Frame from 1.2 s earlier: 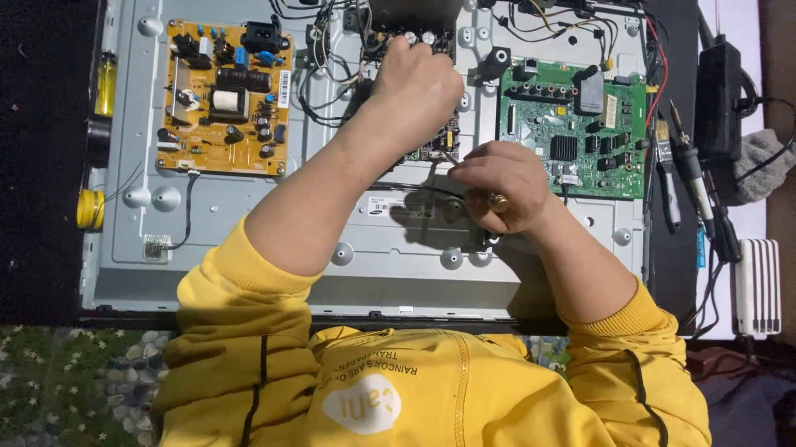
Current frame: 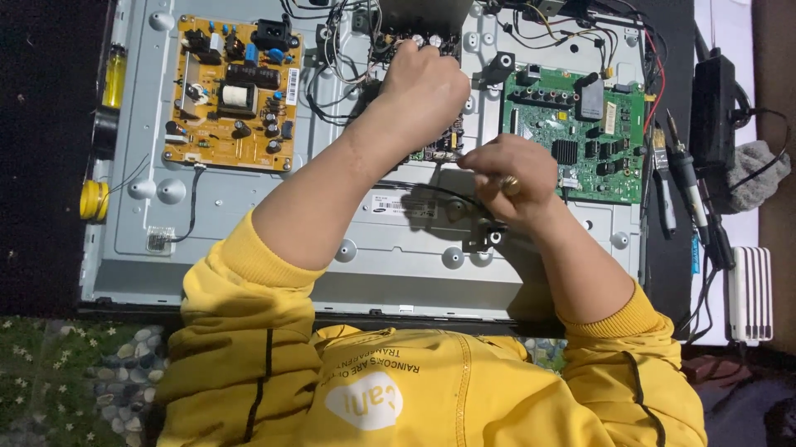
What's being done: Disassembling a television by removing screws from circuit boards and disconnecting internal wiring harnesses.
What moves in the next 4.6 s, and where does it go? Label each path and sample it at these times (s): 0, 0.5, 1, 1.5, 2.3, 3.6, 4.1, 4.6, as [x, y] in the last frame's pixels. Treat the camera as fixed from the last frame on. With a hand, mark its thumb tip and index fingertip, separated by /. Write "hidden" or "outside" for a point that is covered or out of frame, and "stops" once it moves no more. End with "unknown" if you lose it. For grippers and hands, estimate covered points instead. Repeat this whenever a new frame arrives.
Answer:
small screwdriver with a gold end cap: [485, 171] [490, 173] [474, 187] [485, 176] [483, 169] [475, 165] [480, 170] [475, 164]
right hand: [483, 174]/[468, 168] [492, 171]/[472, 167] [471, 187]/[455, 181] [486, 178]/[469, 173] [480, 173]/[467, 164] [467, 171]/[458, 153] [473, 171]/[457, 158] [463, 171]/[457, 153]

